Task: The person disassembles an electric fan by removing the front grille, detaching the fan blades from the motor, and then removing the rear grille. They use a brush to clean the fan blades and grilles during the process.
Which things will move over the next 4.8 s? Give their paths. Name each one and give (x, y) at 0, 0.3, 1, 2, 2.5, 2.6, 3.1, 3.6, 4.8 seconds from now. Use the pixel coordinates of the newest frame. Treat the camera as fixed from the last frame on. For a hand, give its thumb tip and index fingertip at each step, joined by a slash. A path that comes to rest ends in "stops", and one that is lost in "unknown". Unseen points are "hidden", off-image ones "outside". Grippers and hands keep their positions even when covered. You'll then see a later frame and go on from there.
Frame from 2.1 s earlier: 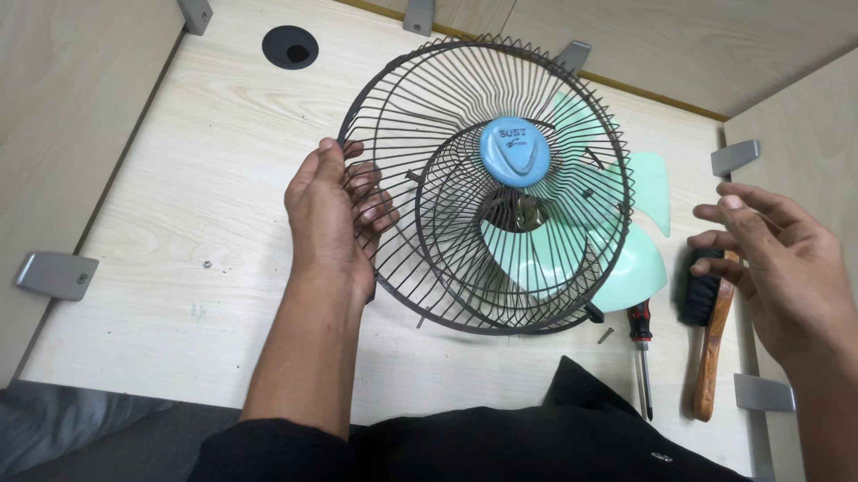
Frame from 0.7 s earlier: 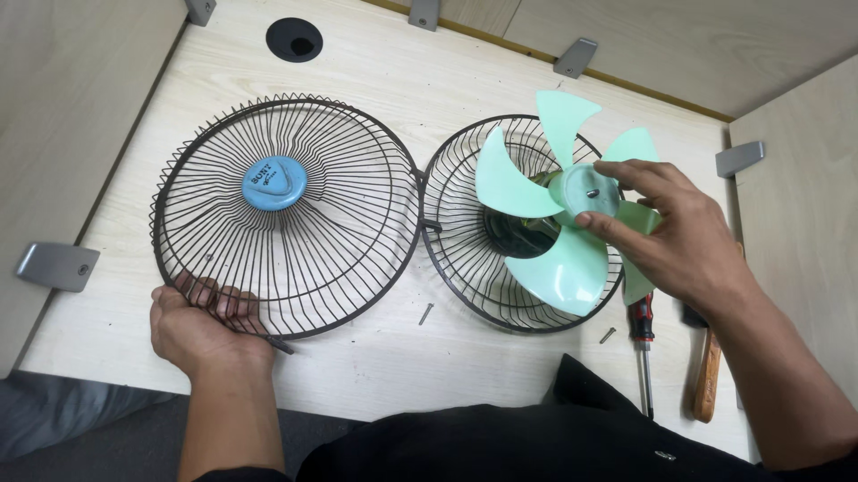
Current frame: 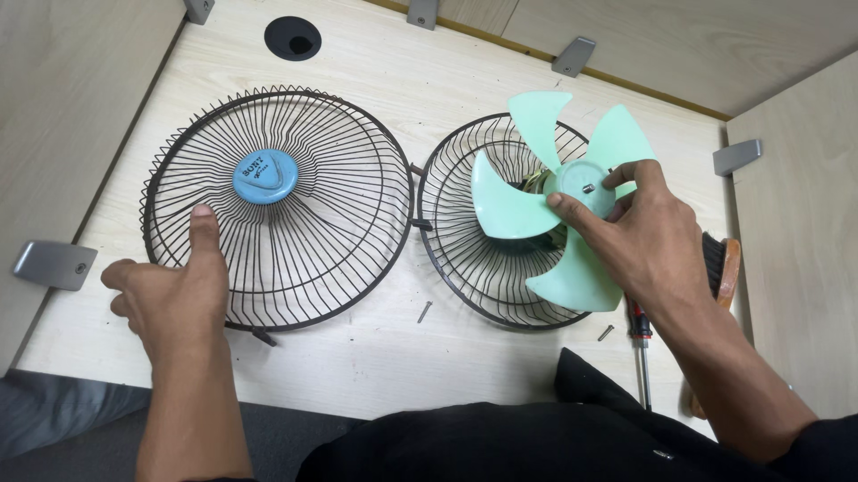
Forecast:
black front grille with blue cap: (273, 201) (266, 181) stops
wooden brush with black bristles: (719, 301) (719, 301) (713, 306) (736, 206) (675, 256) (678, 275) (699, 260) (681, 283) (681, 283)
left hand: (208, 219)/(124, 275) (134, 205)/(129, 224) (226, 201)/(134, 216) (588, 225)/(584, 187) (584, 230)/(590, 177) (580, 227)/(589, 173) (581, 199)/(586, 181) (566, 184)/(593, 159) (534, 207)/(524, 203)
right hand: (559, 204)/(616, 186) (582, 207)/(628, 197) (683, 350)/(711, 353) (733, 244)/(754, 254) (670, 280)/(681, 296) (688, 303)/(687, 330) (699, 284)/(715, 305) (754, 232)/(777, 210) (568, 233)/(579, 166)

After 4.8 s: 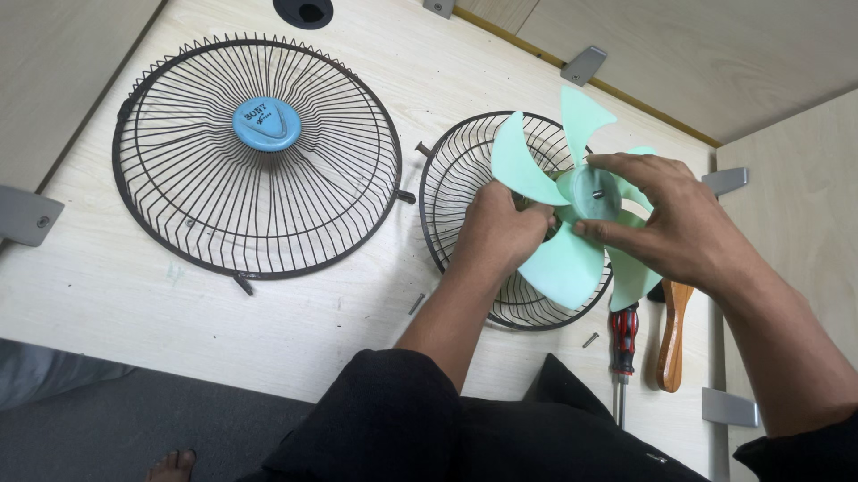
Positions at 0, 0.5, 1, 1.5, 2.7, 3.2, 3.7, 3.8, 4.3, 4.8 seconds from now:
green fan blades with motor: (582, 197) (582, 194) (590, 200) (592, 203) (596, 197) (589, 195) (598, 204) (597, 201) (590, 197) (590, 201)
wooden brush with black bristles: (674, 303) (674, 303) (674, 303) (674, 303) (674, 303) (674, 303) (674, 303) (674, 303) (686, 281) (696, 202)
left hand: (549, 205)/(536, 200) (535, 248)/(531, 176) (553, 250)/(542, 176) (536, 229)/(539, 173) (499, 237)/(491, 184) (479, 175)/(472, 170) (613, 197)/(623, 155) (611, 207)/(615, 173) (618, 225)/(615, 181) (595, 231)/(624, 165)
right hand: (578, 236)/(596, 169) (579, 235)/(586, 164) (567, 221)/(622, 176) (606, 204)/(665, 166) (591, 237)/(607, 169) (581, 228)/(591, 179) (675, 205)/(712, 138) (760, 236)/(788, 204) (658, 312)/(687, 313) (702, 258)/(724, 255)

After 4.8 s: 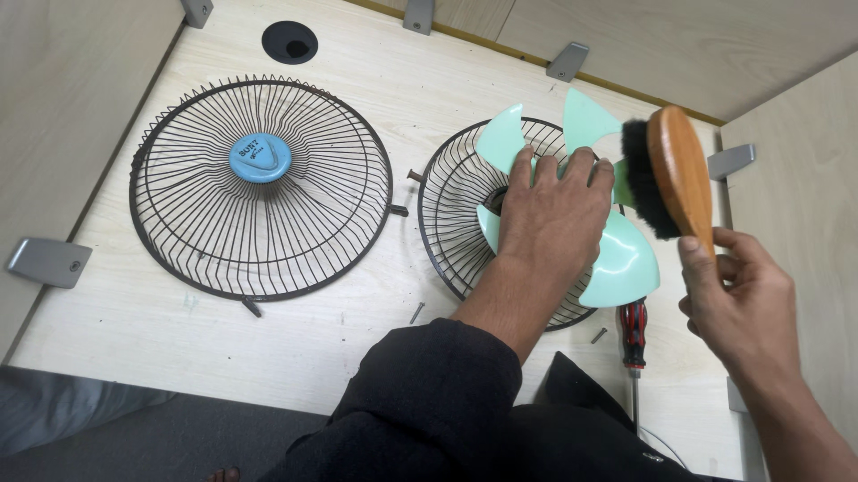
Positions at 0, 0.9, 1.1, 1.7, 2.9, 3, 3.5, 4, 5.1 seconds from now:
black rear grille with open center: (516, 224) (516, 224) (516, 224) (516, 224) (510, 225) (513, 225) (508, 222) (512, 226) (494, 99)
green fan blades with motor: (575, 201) (566, 195) (569, 198) (561, 204) (567, 192) (567, 192) (567, 192) (564, 195) (578, 144)
wooden brush with black bristles: (676, 193) (737, 116) (640, 104) (555, 109) (703, 297) (706, 291) (714, 310) stops
left hand: (578, 231)/(599, 164) (564, 225)/(591, 162) (563, 231)/(591, 163) (572, 257)/(589, 169) (449, 252)/(436, 268) (447, 256)/(442, 268) (442, 250)/(449, 249) (443, 253)/(445, 252) (469, 159)/(443, 107)
right hand: (690, 247)/(715, 242) (742, 187)/(764, 179) (674, 150)/(705, 139) (619, 148)/(651, 129) (704, 317)/(718, 337) (704, 319)/(720, 336) (709, 213)/(751, 179) (546, 217)/(577, 166) (608, 157)/(620, 123)

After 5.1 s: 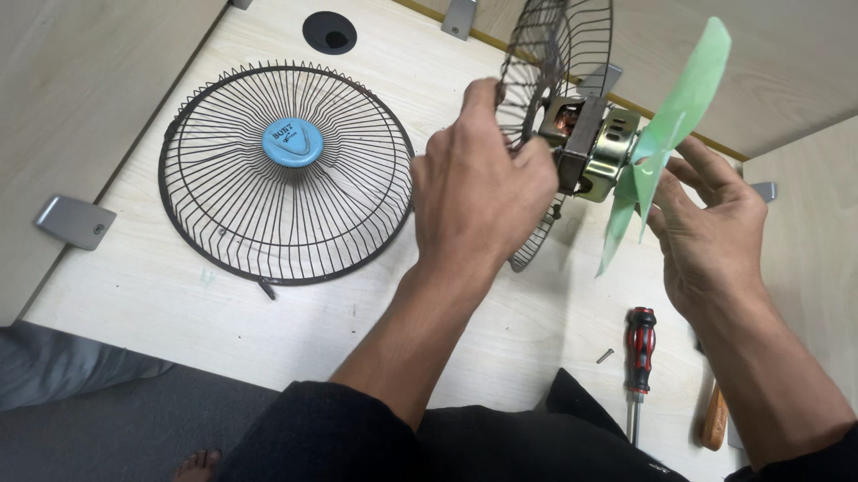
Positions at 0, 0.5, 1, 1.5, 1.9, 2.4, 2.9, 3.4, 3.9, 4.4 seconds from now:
black rear grille with open center: (546, 100) (645, 105) (625, 175) (603, 183) (594, 190) (600, 194) (589, 190) (586, 186) (713, 143) (756, 220)
green fan blades with motor: (625, 153) (659, 217) (555, 197) (551, 208) (548, 210) (549, 211) (557, 207) stops
left hand: (516, 155)/(495, 102) (667, 133)/(687, 86) (655, 237)/(694, 197) (612, 258)/(664, 221) (606, 262)/(650, 237) (609, 268)/(641, 241) (586, 263)/(614, 233) (580, 268)/(609, 244) (468, 218)/(448, 158) (333, 155)/(275, 118)
right hand: (652, 170)/(667, 138) (618, 200)/(601, 191) (576, 232)/(553, 226) (574, 260)/(547, 259) (623, 262)/(568, 265) (587, 280)/(560, 290) (688, 261)/(642, 278) (700, 209)/(687, 215) (832, 215)/(804, 214) (857, 287)/(822, 288)

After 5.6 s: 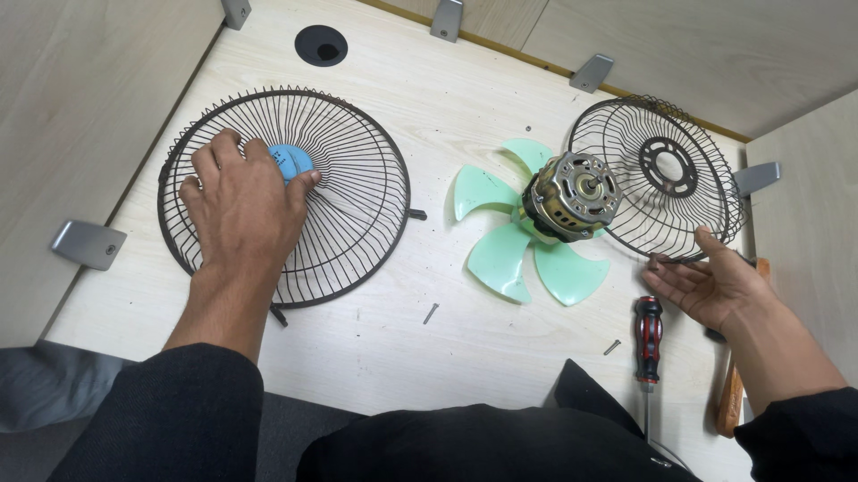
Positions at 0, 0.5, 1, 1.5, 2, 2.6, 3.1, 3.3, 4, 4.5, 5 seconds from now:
black front grille with blue cap: (284, 189) (282, 193) (282, 179) (337, 116) (375, 123) (303, 199) (308, 243) (325, 246) (327, 236) (284, 159) (635, 147)
left hand: (316, 180)/(261, 161) (314, 183)/(262, 166) (300, 171)/(234, 150) (268, 81)/(257, 94) (356, 113)/(394, 84) (298, 202)/(342, 179) (246, 253)/(328, 219) (254, 257)/(336, 233) (171, 290)/(269, 266) (178, 199)/(203, 181) (621, 180)/(653, 135)
right hand: (703, 233)/(683, 260) (692, 242)/(693, 269) (699, 241)/(685, 268) (716, 248)/(722, 265) (738, 180)/(759, 167) (619, 213)/(621, 194) (589, 223)/(634, 185) (559, 228)/(619, 184) (550, 226)/(613, 166) (580, 210)/(641, 158) (808, 140)/(738, 145)

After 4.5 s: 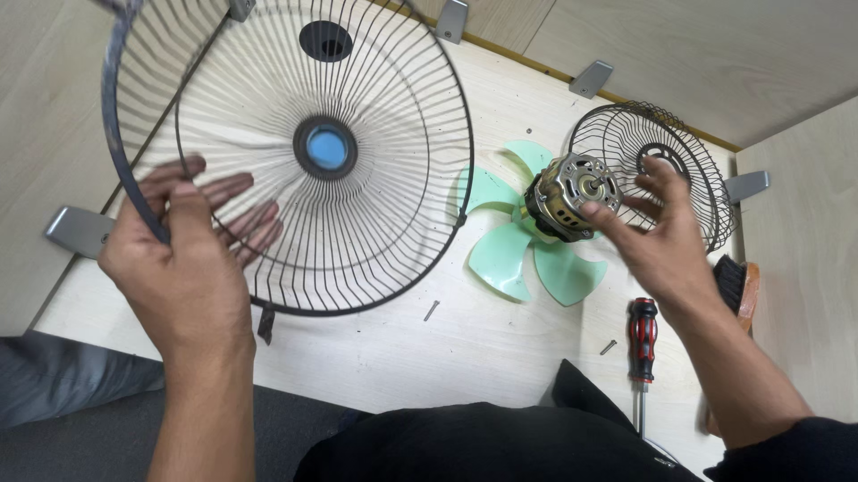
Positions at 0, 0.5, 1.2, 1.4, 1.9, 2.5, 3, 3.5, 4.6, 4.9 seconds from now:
black front grille with blue cap: (300, 147) (654, 151) (580, 206) (575, 204) (586, 202) stops
left hand: (188, 184)/(213, 166) (642, 183)/(678, 140) (509, 263)/(574, 263) (487, 263)/(586, 249) (606, 246)/(613, 169) (617, 211)/(610, 177) (618, 181)/(599, 131) (492, 156)/(479, 168) (468, 182)/(477, 172) (444, 198)/(453, 191)
right hand: (586, 213)/(646, 165) (813, 153)/(744, 156) (674, 259)/(676, 232) (676, 251)/(678, 232) (686, 253)/(687, 250) (697, 241)/(685, 240) (755, 245)/(721, 254) (696, 232)/(700, 250) (686, 242)/(677, 253) (697, 246)/(683, 253)

